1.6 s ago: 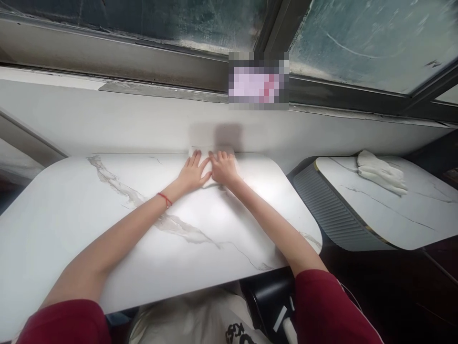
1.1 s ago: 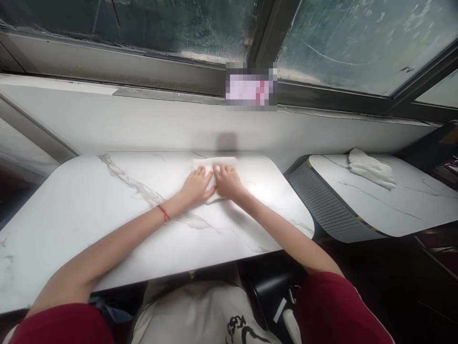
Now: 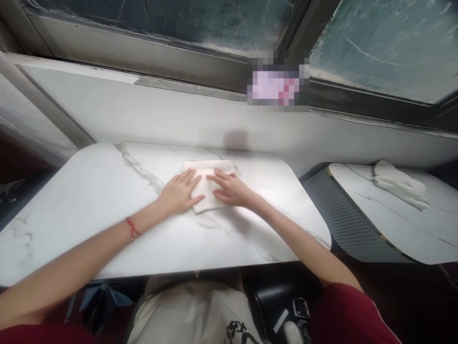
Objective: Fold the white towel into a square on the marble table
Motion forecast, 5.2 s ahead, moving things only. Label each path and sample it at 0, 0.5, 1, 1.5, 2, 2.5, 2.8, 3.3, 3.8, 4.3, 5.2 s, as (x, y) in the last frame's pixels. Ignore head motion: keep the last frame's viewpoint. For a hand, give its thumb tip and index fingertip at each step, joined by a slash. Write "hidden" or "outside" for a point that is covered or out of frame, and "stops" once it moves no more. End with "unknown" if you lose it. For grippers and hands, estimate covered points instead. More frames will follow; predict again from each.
folded white towel: (210, 185) (200, 166) (198, 165) (191, 163) (183, 225) (155, 197) (164, 166) (155, 170) (102, 208) (95, 183) (159, 215)
left hand: (203, 195)/(201, 178) (197, 177)/(197, 166) (181, 159)/(190, 157) (174, 155)/(182, 154) (168, 202)/(167, 199) (149, 172)/(148, 178) (161, 170)/(165, 167) (149, 166)/(148, 160) (98, 184)/(88, 187) (90, 165)/(90, 161) (164, 197)/(163, 197)
right hand: (217, 190)/(207, 177) (207, 171)/(199, 162) (201, 162)/(196, 158) (198, 165)/(189, 160) (186, 217)/(187, 219) (171, 209)/(165, 210) (175, 181)/(166, 174) (168, 186)/(156, 176) (117, 232)/(90, 228) (99, 198)/(89, 196) (181, 213)/(167, 207)

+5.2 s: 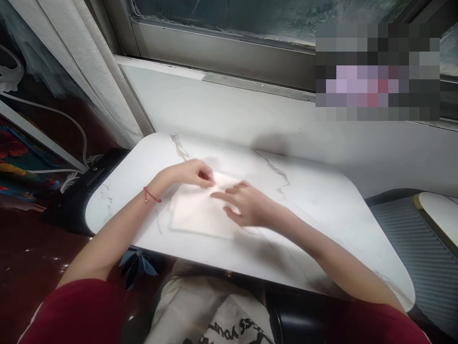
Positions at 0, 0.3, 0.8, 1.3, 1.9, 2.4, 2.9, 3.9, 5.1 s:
folded white towel: (205, 204) (213, 235) (235, 182) (248, 161) (247, 157) (251, 175) (269, 235) (288, 170) (312, 195)
left hand: (212, 189)/(210, 189) (223, 208)/(225, 210) (230, 184)/(237, 176) (245, 160)/(248, 154) (247, 155)/(250, 150) (253, 177)/(252, 175) (275, 243)/(273, 235) (296, 175)/(292, 163) (317, 199)/(314, 192)
right hand: (227, 209)/(212, 199) (235, 239)/(223, 233) (243, 187)/(236, 177) (255, 164)/(249, 158) (256, 162)/(250, 152) (262, 186)/(255, 173) (290, 249)/(274, 228) (300, 174)/(293, 162) (329, 200)/(321, 201)

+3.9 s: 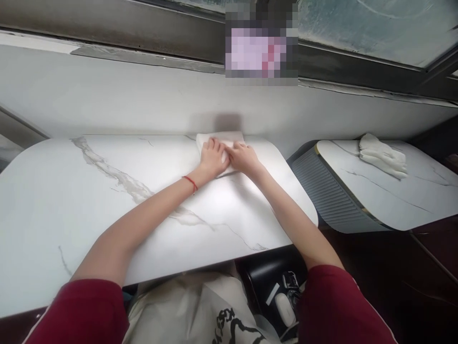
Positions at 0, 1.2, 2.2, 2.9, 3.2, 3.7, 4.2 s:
folded white towel: (221, 154) (243, 172) (270, 171) (241, 149) (240, 162) (235, 218) (215, 184)
left hand: (228, 156)/(223, 146) (246, 174)/(244, 168) (273, 187)/(271, 166) (242, 157)/(239, 142) (237, 174)/(236, 157) (237, 233)/(233, 208) (222, 197)/(208, 179)
right hand: (230, 154)/(223, 144) (254, 172)/(251, 175) (278, 173)/(272, 161) (245, 147)/(242, 137) (244, 162)/(241, 151) (243, 220)/(236, 206) (229, 194)/(213, 179)

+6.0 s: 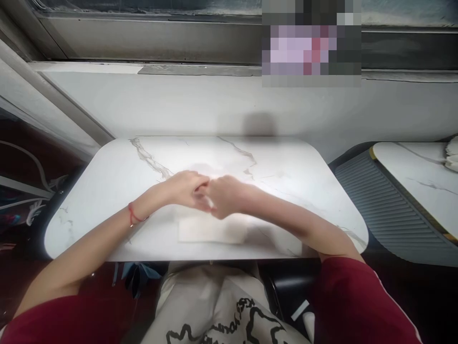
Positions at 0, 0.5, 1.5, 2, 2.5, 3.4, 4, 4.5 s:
folded white towel: (213, 207) (179, 197) (175, 151) (136, 206) (110, 190) (160, 157) (171, 224) (200, 164)
left hand: (210, 210)/(199, 195) (179, 196)/(171, 187) (167, 155)/(169, 149) (152, 186)/(129, 191) (118, 166)/(98, 172) (160, 160)/(159, 153) (186, 197)/(173, 203) (187, 175)/(191, 166)
right hand: (214, 208)/(201, 197) (198, 216)/(186, 198) (178, 164)/(177, 156) (144, 223)/(142, 215) (117, 207)/(107, 199) (173, 171)/(167, 162) (184, 231)/(171, 222) (198, 179)/(198, 164)

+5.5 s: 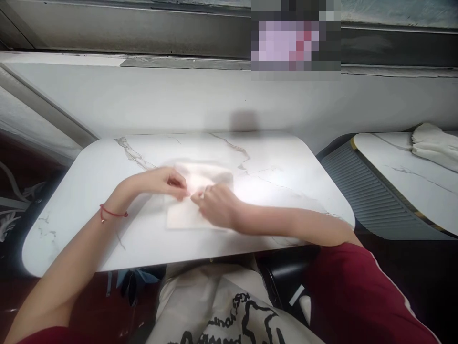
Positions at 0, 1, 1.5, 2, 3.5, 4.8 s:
folded white towel: (200, 196) (229, 190) (240, 166) (240, 147) (301, 206) (261, 146)
left hand: (190, 197)/(183, 201) (228, 185)/(228, 173) (242, 162)/(236, 150) (245, 142)/(238, 133) (302, 218)/(302, 194) (262, 145)/(260, 134)
right hand: (203, 207)/(201, 202) (236, 189)/(232, 174) (245, 168)/(244, 153) (247, 147)/(245, 135) (311, 216)/(309, 196) (264, 144)/(265, 131)

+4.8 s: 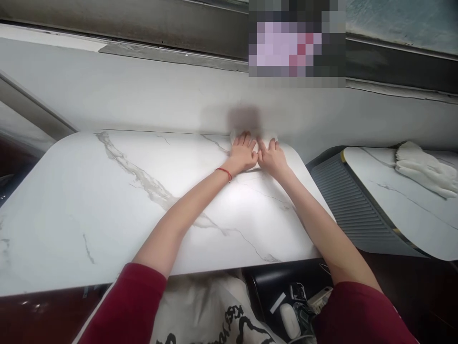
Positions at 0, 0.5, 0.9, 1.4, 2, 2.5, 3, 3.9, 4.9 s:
folded white towel: (254, 152) (253, 156) (243, 207) (227, 194) (204, 154) (200, 149) (197, 176) (132, 229) (112, 150)
left hand: (255, 152)/(253, 140) (252, 164)/(251, 148) (239, 219)/(242, 194) (223, 206)/(226, 182) (200, 160)/(201, 144) (196, 154)/(197, 139) (186, 182)/(194, 165) (120, 243)/(124, 211) (101, 157)/(101, 142)
right hand: (257, 151)/(259, 137) (259, 160)/(258, 146) (252, 215)/(251, 194) (228, 201)/(231, 179) (203, 159)/(206, 141) (202, 152)/(202, 135) (196, 182)/(198, 164) (134, 256)/(121, 231) (111, 160)/(108, 148)

